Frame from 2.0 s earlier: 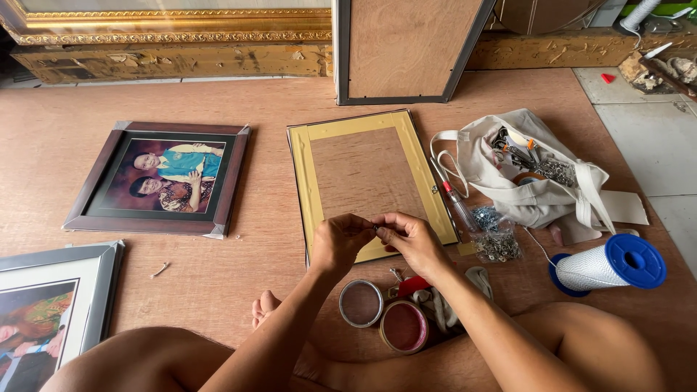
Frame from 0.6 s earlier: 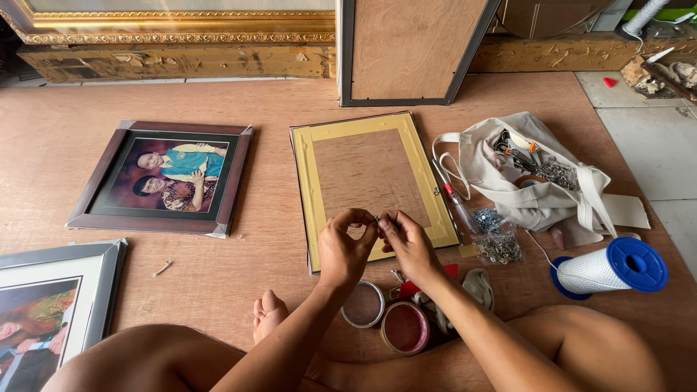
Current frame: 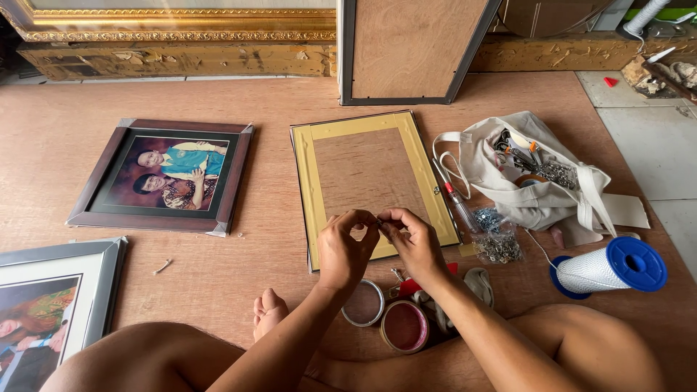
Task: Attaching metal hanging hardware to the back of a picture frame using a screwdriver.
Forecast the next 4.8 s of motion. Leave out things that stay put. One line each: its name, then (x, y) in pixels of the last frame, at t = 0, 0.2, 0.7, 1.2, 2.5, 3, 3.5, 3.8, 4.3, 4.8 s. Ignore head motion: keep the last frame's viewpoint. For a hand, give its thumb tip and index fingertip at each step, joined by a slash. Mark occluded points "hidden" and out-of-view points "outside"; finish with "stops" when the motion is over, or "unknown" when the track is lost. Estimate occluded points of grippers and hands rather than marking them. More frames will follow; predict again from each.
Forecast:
small metal ring hanger with screw: (379, 222) (380, 222) (382, 221) (378, 220) (382, 220) (384, 217) (382, 217) (386, 218) (341, 204) (319, 214)
left hand: (372, 228)/(374, 226) (373, 228)/(375, 226) (374, 227)/(376, 228) (372, 227)/(372, 228) (381, 224)/(379, 226) (383, 225)/(384, 223) (382, 222)/(382, 222) (384, 226)/(385, 223) (342, 211)/(336, 203) (320, 218)/(318, 217)
right hand: (380, 224)/(377, 217) (383, 222)/(382, 217) (389, 220)/(379, 222) (386, 217)/(377, 222) (389, 217)/(384, 227) (391, 217)/(385, 222) (389, 217)/(382, 222) (392, 216)/(384, 223) (452, 209)/(453, 196) (463, 204)/(469, 190)

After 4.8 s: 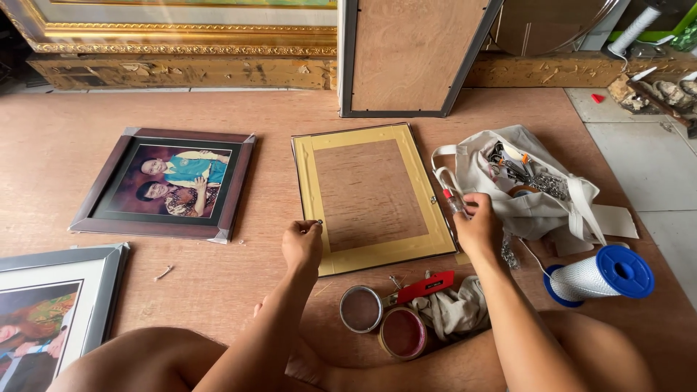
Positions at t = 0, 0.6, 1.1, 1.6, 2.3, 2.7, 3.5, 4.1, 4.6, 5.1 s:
small metal ring hanger with screw: (319, 222) (318, 219) (327, 227) (326, 225) (325, 223) (325, 223) (309, 204) (315, 196) (321, 208) (323, 224)
screwdriver with clear and red handle: (452, 200) (379, 229) (344, 211) (342, 211) (340, 210) (333, 216) (333, 222) (343, 223) (370, 214) (367, 222)
left hand: (320, 226)/(318, 225) (318, 222)/(318, 218) (325, 232)/(326, 225) (323, 233)/(324, 225) (323, 233)/(325, 226) (323, 231)/(324, 225) (315, 209)/(315, 204) (316, 201)/(317, 192) (323, 213)/(321, 209) (324, 228)/(323, 224)
right hand: (459, 214)/(465, 200) (394, 242)/(395, 222) (365, 215)/(355, 202) (361, 216)/(352, 203) (360, 212)/(350, 201) (347, 213)/(344, 209) (352, 236)/(340, 215) (354, 230)/(349, 216) (380, 228)/(377, 206) (381, 229)/(375, 215)

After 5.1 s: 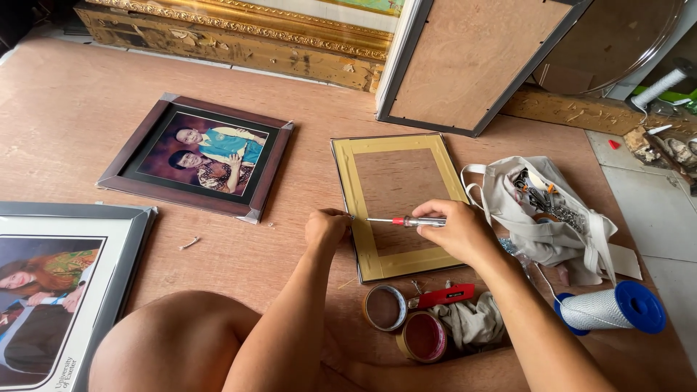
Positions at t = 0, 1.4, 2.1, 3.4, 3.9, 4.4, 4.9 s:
screwdriver with clear and red handle: (409, 221) (369, 201) (364, 206) stops
right hand: (419, 230)/(413, 216) (379, 204)/(370, 200) (366, 205)/(359, 203) (368, 202)/(366, 208) (380, 197)/(369, 203) (385, 207)/(362, 203) (367, 202)/(362, 183)

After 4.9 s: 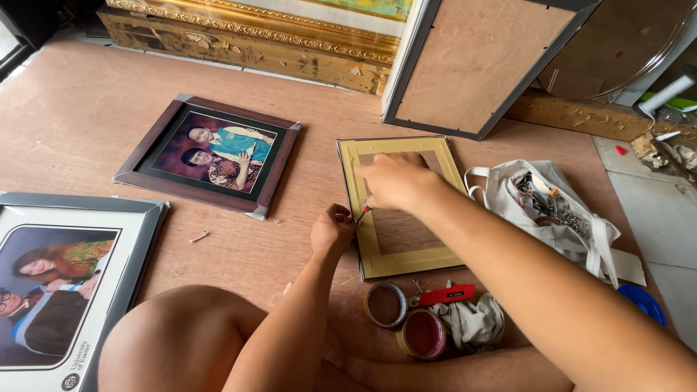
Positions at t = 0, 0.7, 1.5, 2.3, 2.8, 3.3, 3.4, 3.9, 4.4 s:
right hand: (368, 201)/(364, 182) (381, 207)/(366, 210) (371, 186)/(383, 198) (388, 198)/(374, 201) (383, 198)/(364, 194) (389, 203)/(363, 190) (378, 200)/(366, 204) (384, 197)/(367, 195) (365, 195)/(370, 201)

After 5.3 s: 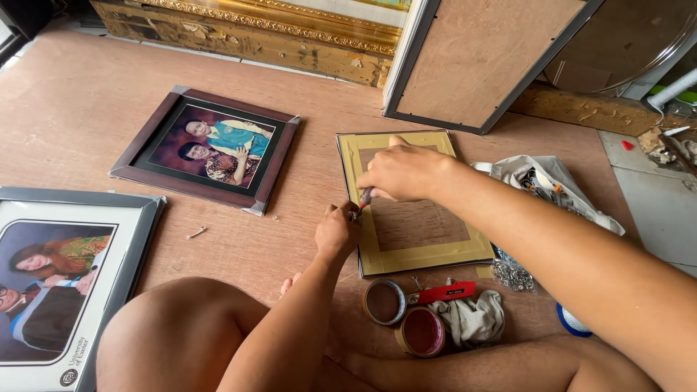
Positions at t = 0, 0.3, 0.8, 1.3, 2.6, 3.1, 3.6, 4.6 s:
right hand: (372, 194)/(372, 192) (366, 185)/(383, 184) (379, 185)/(391, 195) (369, 185)/(374, 190) (375, 181)/(378, 190) (373, 179)/(384, 190) (370, 203)/(365, 204) (373, 202)/(372, 179)

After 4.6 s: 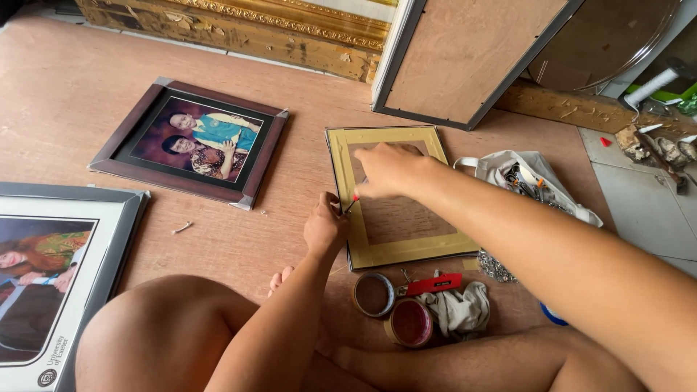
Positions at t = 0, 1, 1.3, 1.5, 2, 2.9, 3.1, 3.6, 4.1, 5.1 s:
screwdriver with clear and red handle: (356, 197) (349, 193) (360, 189) (353, 197) (405, 194) (425, 212) (458, 215) (396, 209) (395, 211) (408, 191)
left hand: (345, 218)/(337, 205) (345, 216)/(336, 203) (346, 217)/(336, 205) (345, 217)/(336, 205) (345, 215)/(341, 202) (410, 217)/(387, 235) (391, 224)/(388, 216) (378, 218)/(386, 206) (385, 222)/(391, 210) (406, 213)/(399, 202)
right hand: (360, 196)/(359, 173) (343, 183)/(343, 187) (360, 199)/(345, 176) (359, 196)/(356, 197) (419, 193)/(412, 199) (440, 199)/(427, 203) (458, 192)/(460, 194) (422, 217)/(404, 211) (417, 220)/(398, 209) (401, 202)/(391, 196)

